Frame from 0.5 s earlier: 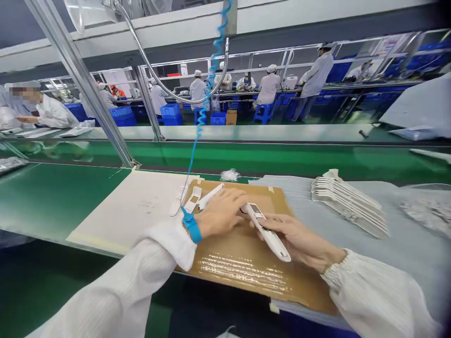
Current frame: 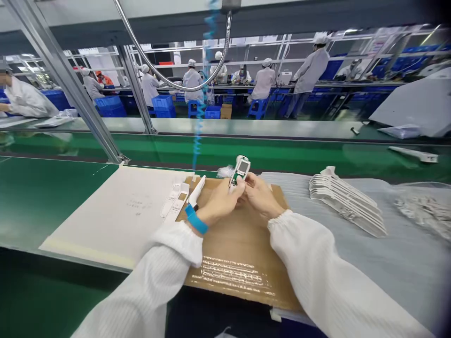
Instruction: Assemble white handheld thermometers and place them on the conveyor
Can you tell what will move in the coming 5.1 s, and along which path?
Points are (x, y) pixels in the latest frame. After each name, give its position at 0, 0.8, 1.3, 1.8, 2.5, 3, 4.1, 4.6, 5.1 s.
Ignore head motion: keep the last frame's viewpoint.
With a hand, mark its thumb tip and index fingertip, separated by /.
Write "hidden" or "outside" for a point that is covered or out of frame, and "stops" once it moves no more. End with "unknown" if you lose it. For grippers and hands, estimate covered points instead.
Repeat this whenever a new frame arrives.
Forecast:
white thermometer body: (239, 175) (225, 171) (217, 168) (223, 169) (220, 170) (217, 171) (215, 168) (231, 165) (240, 167)
white thermometer front cover: hidden hidden hidden hidden (240, 189) (231, 198) (231, 191) (236, 167) (241, 164)
left hand: (245, 183)/(243, 185) (230, 176)/(231, 184) (222, 171)/(226, 177) (232, 174)/(233, 178) (230, 178)/(227, 180) (226, 179)/(223, 180) (228, 171)/(228, 173) (231, 175)/(234, 173) (240, 179)/(244, 175)
right hand: (237, 174)/(236, 177) (240, 182)/(241, 189) (233, 170)/(234, 170) (344, 204)/(347, 205) (249, 193)/(252, 200) (241, 206)/(236, 205) (239, 181)/(241, 185) (243, 174)/(239, 176) (249, 167)/(240, 171)

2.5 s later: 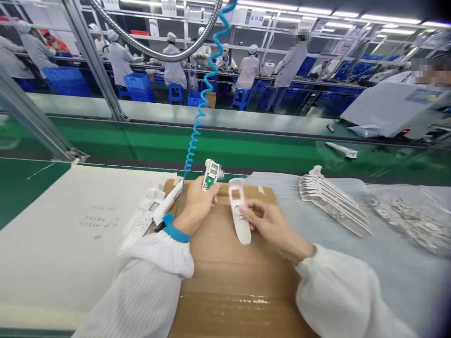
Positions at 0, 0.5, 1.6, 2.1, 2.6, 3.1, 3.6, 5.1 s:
white thermometer body: (209, 177) (193, 180) (191, 175) (231, 166) (247, 165) (257, 174) (233, 171) (190, 149)
white thermometer front cover: (240, 213) (215, 220) (218, 204) (240, 172) (248, 168) (257, 177) (233, 173) (190, 148)
left hand: (220, 184)/(216, 187) (215, 184)/(212, 186) (218, 177)/(218, 179) (222, 180)/(224, 177) (232, 187)/(236, 181) (244, 204)/(234, 197) (239, 187)/(235, 179) (187, 150)/(185, 148)
right hand: (243, 205)/(245, 210) (233, 217)/(227, 215) (229, 185)/(231, 189) (237, 181)/(231, 181) (245, 172)/(232, 174) (257, 165)/(246, 180) (233, 178)/(229, 181) (245, 170)/(235, 173)

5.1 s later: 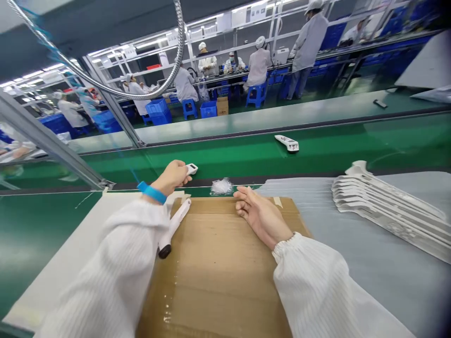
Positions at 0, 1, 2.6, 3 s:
white thermometer body: (187, 171) (117, 169) stops
white thermometer body: (174, 226) (210, 236) (223, 225) (215, 217)
white thermometer body: (287, 143) (287, 143) (267, 201) (274, 200)
white thermometer front cover: (187, 170) (117, 169) stops
left hand: (190, 169)/(189, 168) (235, 257)/(241, 248) (218, 234)/(221, 220) (219, 219)/(222, 215)
right hand: (247, 186)/(239, 188) (246, 187)/(244, 188) (285, 210)/(280, 202) (229, 205)/(232, 212)

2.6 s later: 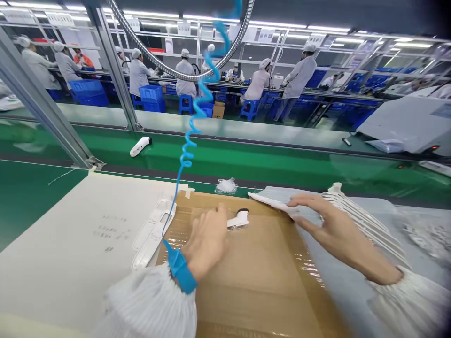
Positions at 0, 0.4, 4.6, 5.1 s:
white thermometer body: (233, 221) (229, 212) hidden (226, 195)
left hand: (224, 230)/(225, 217) (226, 215)/(228, 212) unknown
right hand: (289, 214)/(284, 206) (240, 203)/(240, 210) unknown

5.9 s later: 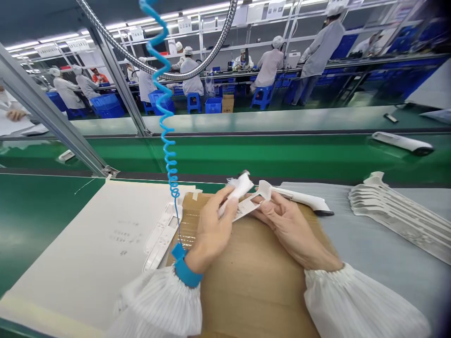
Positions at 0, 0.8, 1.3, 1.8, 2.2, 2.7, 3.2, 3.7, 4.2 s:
white thermometer body: (236, 192) (293, 220) (251, 214) (276, 209) (270, 213) (224, 168) (187, 149) stops
white thermometer front cover: (250, 203) (295, 225) (252, 217) (277, 213) (269, 212) (225, 167) (187, 148) stops
white thermometer front cover: (162, 238) (162, 238) (162, 238) (162, 238) (162, 238) (162, 238) (162, 238) (155, 223) hidden
white thermometer front cover: (157, 231) (157, 231) (157, 231) (157, 231) (157, 231) (157, 231) (157, 231) (142, 219) hidden
left hand: (236, 198)/(238, 190) (271, 234)/(257, 222) (262, 215)/(261, 204) (249, 216)/(252, 204) (238, 200)/(243, 228) (218, 172)/(215, 175) (183, 178)/(181, 173) (156, 205)/(153, 203) (240, 189)/(241, 193)
right hand: (262, 198)/(253, 188) (286, 188)/(280, 203) (255, 209)/(251, 204) (282, 190)/(266, 196) (284, 186)/(264, 186) (269, 192)/(258, 186) (266, 195)/(258, 191) (264, 196)/(260, 191) (268, 196)/(265, 192)

